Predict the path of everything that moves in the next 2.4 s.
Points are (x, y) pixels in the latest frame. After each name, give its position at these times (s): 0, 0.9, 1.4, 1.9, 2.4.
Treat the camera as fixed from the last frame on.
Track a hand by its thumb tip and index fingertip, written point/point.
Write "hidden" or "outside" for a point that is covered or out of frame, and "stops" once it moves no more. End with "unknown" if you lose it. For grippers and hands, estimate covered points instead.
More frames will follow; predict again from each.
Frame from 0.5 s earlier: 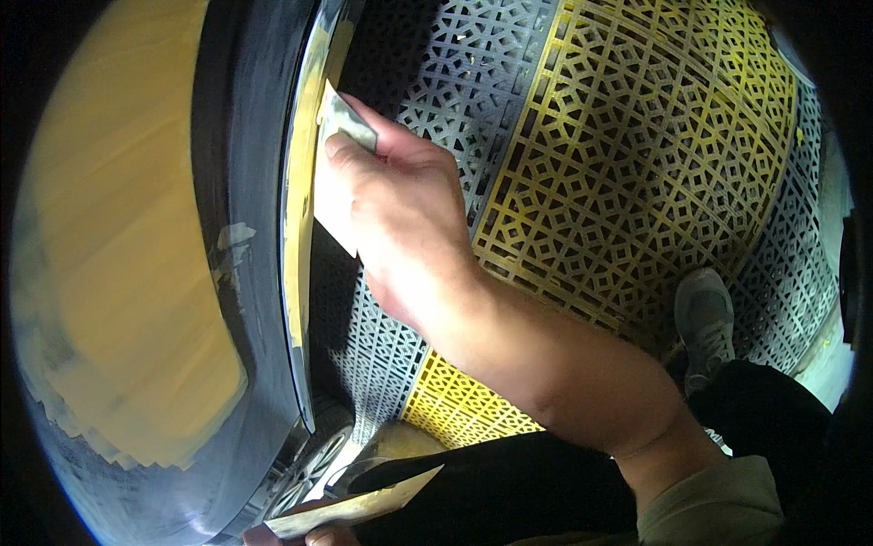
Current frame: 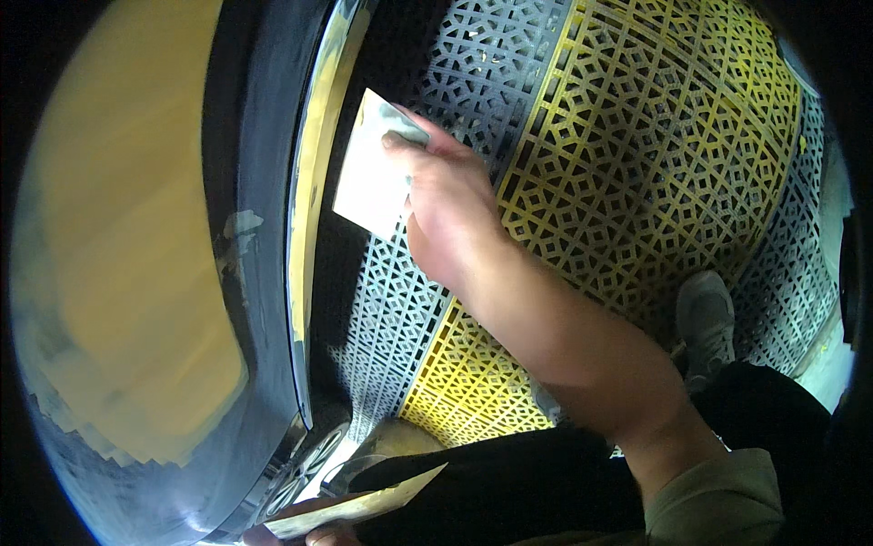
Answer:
small putty scraper with gray grip: (375, 164) (358, 191) (365, 142) (379, 173) (358, 180)
left hand: (301, 527)/(283, 518) (256, 523)/(267, 513) (313, 535)/(297, 519) (323, 538)/(299, 543) (311, 539)/(283, 517)
right hand: (390, 135)/(380, 114) (365, 180)/(361, 135) (376, 107)/(362, 84) (380, 171)/(378, 123) (367, 150)/(354, 132)

